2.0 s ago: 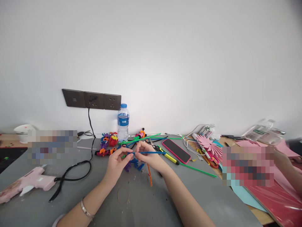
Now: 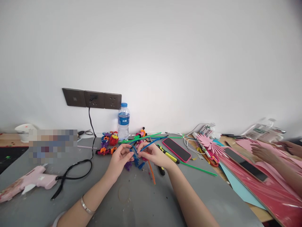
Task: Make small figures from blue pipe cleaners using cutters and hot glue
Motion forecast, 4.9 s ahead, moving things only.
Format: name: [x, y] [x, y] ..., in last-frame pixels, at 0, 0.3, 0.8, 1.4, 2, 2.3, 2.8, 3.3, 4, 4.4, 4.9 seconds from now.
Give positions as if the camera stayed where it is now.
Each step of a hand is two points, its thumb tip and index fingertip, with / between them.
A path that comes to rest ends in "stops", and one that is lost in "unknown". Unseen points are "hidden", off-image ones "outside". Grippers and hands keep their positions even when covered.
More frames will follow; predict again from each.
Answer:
short blue pipe cleaner: [144, 148] [147, 146] [142, 149] [141, 146] [139, 149] [143, 148] [142, 148] [142, 147] [137, 149] [137, 153] [134, 152]
left hand: [133, 151]/[131, 148] [135, 153]/[133, 151] [134, 150]/[132, 156] [135, 152]/[133, 157] [138, 159]/[135, 164] [135, 156]/[134, 157] [131, 152]/[131, 154] [132, 155]/[131, 160] [133, 152]/[130, 150] [128, 147]/[126, 149] [127, 146]/[124, 146]
right hand: [138, 153]/[138, 154] [140, 149]/[142, 149] [135, 152]/[137, 152] [137, 151]/[138, 150] [137, 156]/[137, 156] [138, 151]/[139, 152] [136, 152]/[139, 150] [135, 152]/[138, 151] [133, 152]/[136, 151] [130, 153]/[131, 154] [130, 153]/[128, 152]

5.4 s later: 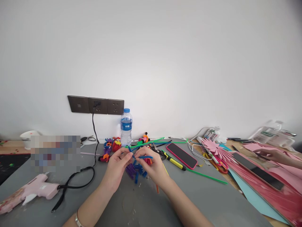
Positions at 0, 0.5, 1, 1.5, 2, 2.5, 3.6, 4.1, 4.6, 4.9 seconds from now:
left hand: [132, 153]/[129, 152] [136, 156]/[132, 157] [139, 160]/[137, 161] [138, 160]/[137, 162] [137, 161]/[135, 162] [134, 160]/[134, 165] [137, 156]/[137, 162] [134, 154]/[135, 153] [132, 154]/[130, 154] [134, 154]/[131, 155]
right hand: [138, 158]/[136, 160] [137, 157]/[137, 159] [139, 161]/[140, 159] [136, 161]/[140, 157] [138, 156]/[141, 154] [137, 154]/[141, 156] [141, 156]/[139, 160] [138, 158]/[135, 160] stops

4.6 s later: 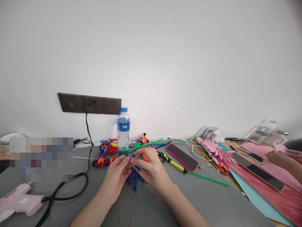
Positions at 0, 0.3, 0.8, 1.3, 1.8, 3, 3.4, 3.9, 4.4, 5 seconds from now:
short blue pipe cleaner: [134, 161] [133, 162] [135, 161] [141, 168] [133, 159] [132, 160] [132, 159] [134, 159] [134, 158] [137, 161]
left hand: [130, 158]/[127, 158] [132, 158]/[129, 158] [134, 160]/[130, 163] [143, 170]/[137, 175] [134, 158]/[131, 158] [132, 156]/[131, 157] [132, 157]/[132, 156] [135, 160]/[137, 156] [136, 160]/[139, 156] [137, 161]/[135, 162]
right hand: [136, 162]/[132, 163] [137, 163]/[134, 165] [137, 160]/[137, 164] [139, 157]/[139, 163] [140, 154]/[137, 154] [136, 160]/[135, 163] [138, 159]/[137, 162] [138, 159]/[139, 161] [138, 159]/[139, 160] [138, 160]/[134, 157]

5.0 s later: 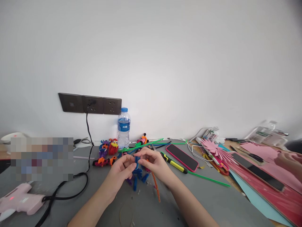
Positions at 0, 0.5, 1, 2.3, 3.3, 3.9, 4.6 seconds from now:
right hand: [138, 160]/[134, 157] [139, 156]/[140, 157] [136, 159]/[139, 161] stops

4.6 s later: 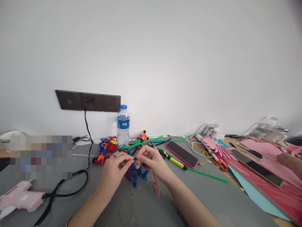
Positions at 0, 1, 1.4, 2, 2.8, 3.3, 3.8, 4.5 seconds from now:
left hand: [132, 159]/[133, 161] [132, 157]/[131, 158] [134, 160]/[129, 163] [133, 160]/[133, 157] [134, 161]/[134, 158] [131, 163]/[134, 155] [135, 165]/[134, 158] [130, 159]/[132, 159]
right hand: [136, 155]/[139, 158] [135, 157]/[133, 150] [137, 158]/[134, 158] [139, 155]/[134, 153] [141, 160]/[136, 161] [145, 150]/[140, 153] [141, 154]/[136, 157] [142, 153]/[138, 154]

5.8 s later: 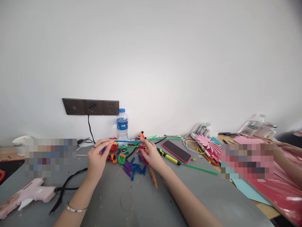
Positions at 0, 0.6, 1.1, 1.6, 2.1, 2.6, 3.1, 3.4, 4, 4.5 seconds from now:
long blue pipe cleaner: [128, 142] [144, 153] [141, 173] [138, 176] [137, 183] [134, 189] [136, 190] [140, 188] [144, 183] [141, 182]
left hand: [111, 144]/[114, 143] [119, 146]/[117, 144] [124, 148]/[120, 144] [127, 150]/[122, 149] [129, 151]/[124, 151] [129, 151]/[126, 149] [130, 152]/[129, 150] [130, 151]/[128, 152] stops
right hand: [141, 148]/[137, 142] [154, 135]/[153, 135] [134, 150]/[132, 153] [130, 158]/[134, 162] [130, 157]/[134, 162] [128, 161]/[133, 165] [128, 159]/[133, 167] [129, 158]/[134, 166] [130, 159]/[136, 169] [130, 159]/[134, 168]

